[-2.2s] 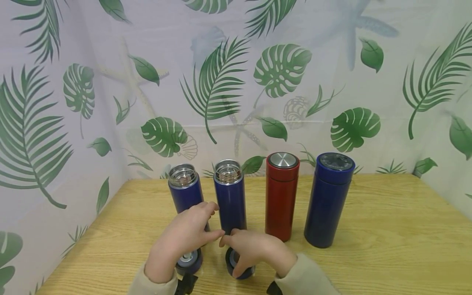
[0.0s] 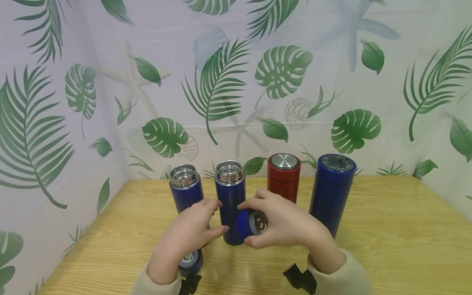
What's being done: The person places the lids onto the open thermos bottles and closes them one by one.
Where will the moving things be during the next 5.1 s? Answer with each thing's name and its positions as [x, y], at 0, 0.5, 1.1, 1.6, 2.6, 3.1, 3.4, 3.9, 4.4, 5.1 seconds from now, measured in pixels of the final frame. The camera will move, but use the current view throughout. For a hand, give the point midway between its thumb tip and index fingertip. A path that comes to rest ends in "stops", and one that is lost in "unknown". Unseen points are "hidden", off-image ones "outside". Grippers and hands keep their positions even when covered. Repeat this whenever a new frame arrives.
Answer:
blue thermos lid: [251, 225] [257, 209] [262, 189] [267, 178] [260, 176] [258, 176] [251, 180] [238, 186] [239, 189] [239, 194]
blue thermos bottle: [232, 203] [232, 203] [232, 203] [232, 205] [235, 213] [238, 226] [242, 236] [243, 239] stops
left hand: [233, 211] [232, 202] [235, 183] [235, 171] [240, 180] [245, 193] [251, 199] stops
right hand: [249, 219] [252, 204] [261, 182] [269, 170] [264, 170] [264, 173] [258, 180] [245, 187] [246, 189] [243, 196]

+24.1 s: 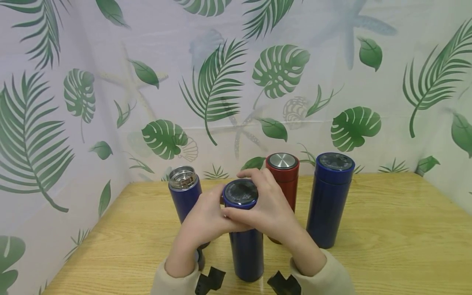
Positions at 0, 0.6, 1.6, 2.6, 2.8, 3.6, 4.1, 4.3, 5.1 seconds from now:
blue thermos lid: [241, 196] [241, 197] [243, 193] [242, 184] [238, 181] [233, 174] [236, 170] stops
blue thermos bottle: [246, 241] [246, 242] [249, 241] [245, 221] [243, 215] [240, 210] stops
left hand: [253, 200] [253, 203] [254, 199] [251, 189] [248, 185] [243, 179] [243, 176] [243, 176] [228, 173]
right hand: [238, 190] [239, 189] [241, 187] [252, 177] stops

